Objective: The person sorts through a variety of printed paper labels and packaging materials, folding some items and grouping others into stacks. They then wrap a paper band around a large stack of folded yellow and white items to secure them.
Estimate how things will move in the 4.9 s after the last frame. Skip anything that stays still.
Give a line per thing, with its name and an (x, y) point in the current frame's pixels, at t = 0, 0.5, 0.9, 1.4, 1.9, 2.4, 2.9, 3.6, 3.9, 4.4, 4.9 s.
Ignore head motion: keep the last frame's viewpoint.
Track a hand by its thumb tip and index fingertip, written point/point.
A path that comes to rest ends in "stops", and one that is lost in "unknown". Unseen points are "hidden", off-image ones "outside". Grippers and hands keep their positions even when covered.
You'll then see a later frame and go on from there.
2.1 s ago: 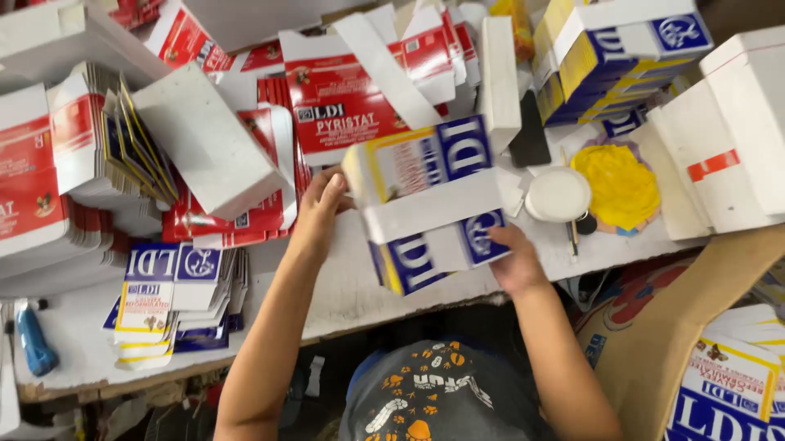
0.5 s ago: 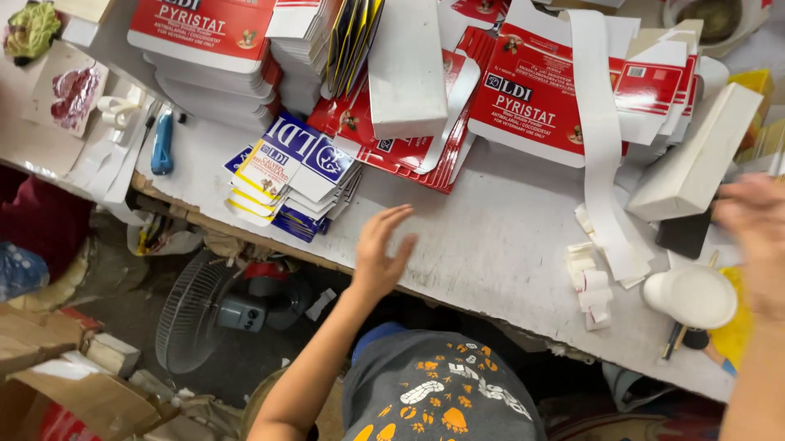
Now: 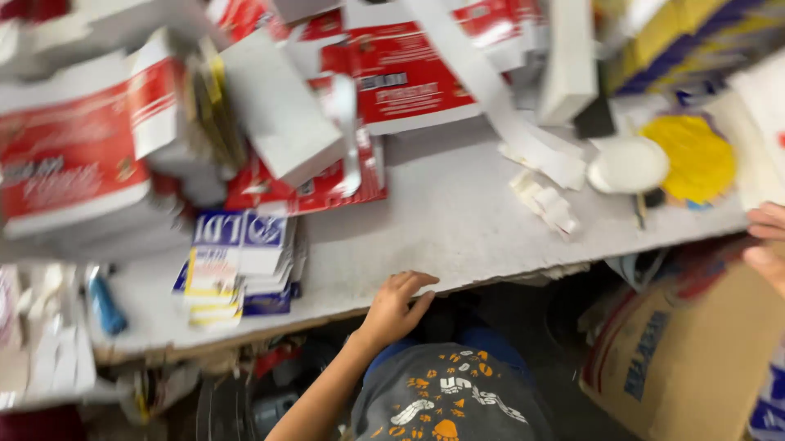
stack of flat blue and yellow LDI cartons: outside outside (769, 354) outside (726, 252) (569, 249) (544, 255) (534, 257) (527, 255) (518, 250) (556, 278)
left hand: (427, 294)/(430, 281) (515, 306)/(523, 290) (585, 333)/(594, 317) outside (743, 256)/(736, 235) (576, 247)/(575, 230) (548, 250)/(549, 235) (538, 251)/(536, 240) (531, 250)/(530, 241) (521, 242)/(520, 233) (563, 254)/(550, 229)
right hand: (727, 250)/(738, 208) outside outside outside outside outside outside outside outside outside outside

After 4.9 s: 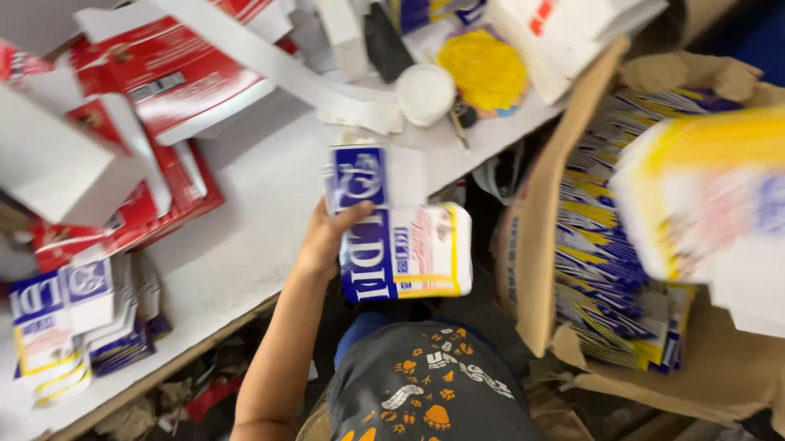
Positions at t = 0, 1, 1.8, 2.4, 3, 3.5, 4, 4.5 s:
stack of flat blue and yellow LDI cartons: (395, 230) (273, 248) (281, 221) (257, 160) (240, 166) (251, 162) (255, 166) (296, 199)
left hand: (368, 208)/(362, 188) (268, 287)/(201, 247) (283, 237)/(244, 225) (189, 210)/(180, 206) (184, 214)/(221, 217) (199, 217)/(230, 200) (220, 226)/(234, 224) (271, 225)/(206, 240)
right hand: (696, 288)/(682, 244) (335, 225)/(327, 211) (319, 194)/(323, 196) (290, 167)/(295, 155) (282, 161)/(274, 156) (339, 115)/(307, 167) (296, 155)/(296, 138) (307, 197)/(307, 179)

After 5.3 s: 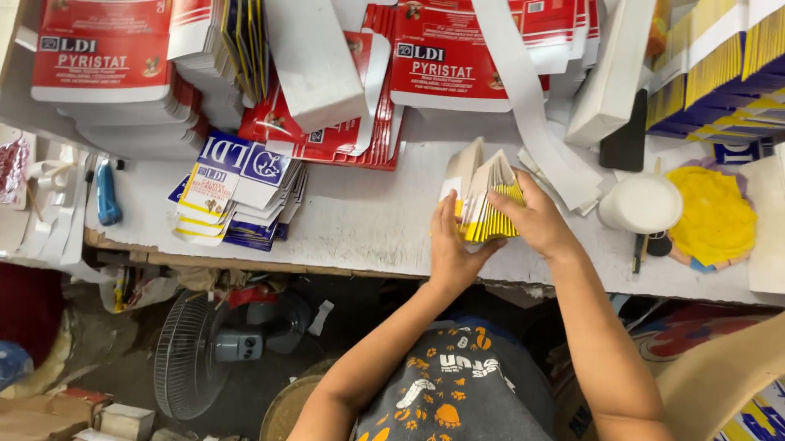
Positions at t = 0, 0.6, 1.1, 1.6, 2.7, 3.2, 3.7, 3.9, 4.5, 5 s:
stack of flat blue and yellow LDI cartons: (483, 196) (471, 199) (469, 197) (467, 197) (464, 197) (464, 196) (465, 195) (469, 197) (460, 196) (459, 195)
single blue and yellow LDI Calveex carton: hidden hidden hidden (413, 200) (392, 197) (394, 196) (391, 158) (398, 154) (402, 153) (399, 141)
left hand: (505, 244)/(453, 191) (455, 208)/(453, 190) (412, 197)/(412, 185) (392, 213)/(381, 219) (359, 218)/(363, 215) (359, 222)/(356, 215) (349, 204)/(352, 198) (362, 197)/(347, 181) (408, 205)/(351, 170) (377, 193)/(363, 171)
right hand: (494, 188)/(495, 166) (468, 192)/(475, 171) (477, 189)/(473, 155) (468, 190)/(467, 168) (467, 202)/(475, 165) (472, 202)/(474, 165) (473, 200)/(463, 190) (471, 203)/(465, 186) (462, 207)/(456, 186) (461, 208)/(452, 187)

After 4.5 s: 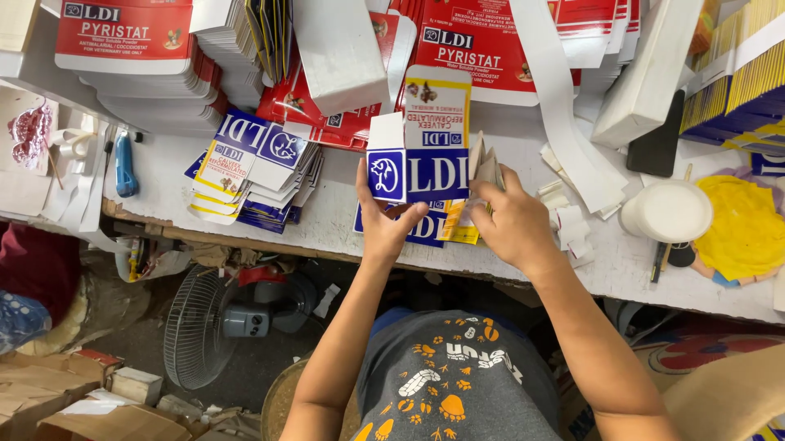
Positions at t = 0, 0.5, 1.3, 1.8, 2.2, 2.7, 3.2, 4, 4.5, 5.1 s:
single blue and yellow LDI Calveex carton: (420, 147) (418, 133) (379, 159) (372, 157) (384, 156) (401, 171) (299, 169) hidden hidden hidden
left hand: (422, 202)/(365, 160) (391, 186)/(378, 161) (344, 198)/(406, 162) (343, 206)/(417, 167) (383, 201)/(312, 173) (395, 210)/(305, 193) (281, 214)/(240, 216) (409, 228)/(407, 179) (480, 220)/(475, 190) (468, 225)/(459, 188)
right hand: (477, 208)/(473, 185) (477, 209)/(469, 186) (479, 210)/(471, 186) (479, 211)/(472, 185) (481, 210)/(473, 185) (481, 209)/(473, 185) (483, 208)/(475, 185) (488, 205)/(498, 151) stops

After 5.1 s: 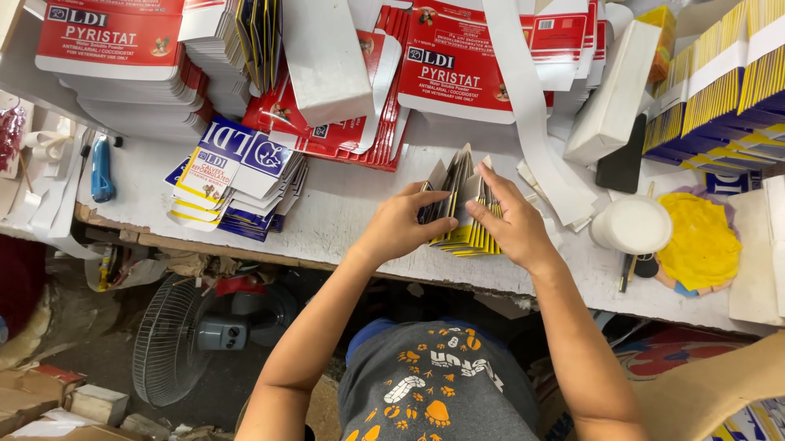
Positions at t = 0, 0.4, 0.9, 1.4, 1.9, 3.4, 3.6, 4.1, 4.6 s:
left hand: (454, 227)/(446, 193) (455, 226)/(447, 192) (444, 226)/(416, 184) (435, 210)/(427, 161) (456, 217)/(444, 164) (475, 224)/(456, 167) (475, 228)/(456, 167) (451, 211)/(443, 177) (448, 214)/(451, 192)
right hand: (468, 206)/(480, 163) (465, 205)/(478, 163) (467, 206)/(480, 164) (465, 203)/(478, 162) (470, 199)/(470, 177) (471, 200)/(464, 175) (470, 199)/(481, 154) (465, 198)/(471, 163) (460, 203)/(469, 165)

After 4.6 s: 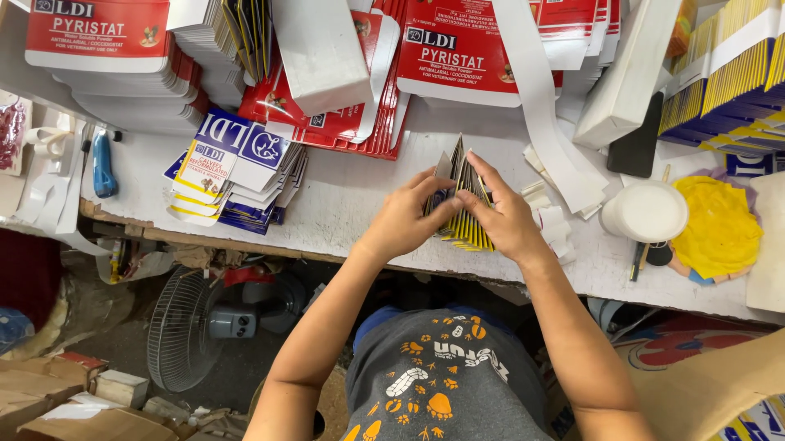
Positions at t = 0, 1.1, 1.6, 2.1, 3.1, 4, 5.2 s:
stack of flat blue and yellow LDI cartons: (464, 198) (469, 201) (458, 205) (461, 206) (480, 202) stops
small bunch of yellow-edged folded cartons: (250, 39) (250, 39) (250, 39) (250, 39) outside (468, 189) (465, 192)
thin stack of flat blue and yellow LDI cartons: hidden (449, 194) (414, 215) (199, 200) (209, 176) stops
left hand: (448, 205)/(450, 182) (462, 227)/(461, 182) (374, 214)/(386, 183) (145, 205)/(159, 179) outside (463, 223)/(457, 195) (474, 218)/(471, 192)
right hand: (460, 194)/(469, 153) (465, 194)/(474, 152) (460, 197)/(467, 145) (470, 199)/(476, 152) (503, 199)/(517, 149) (478, 201)/(487, 164) (482, 201)/(483, 171)

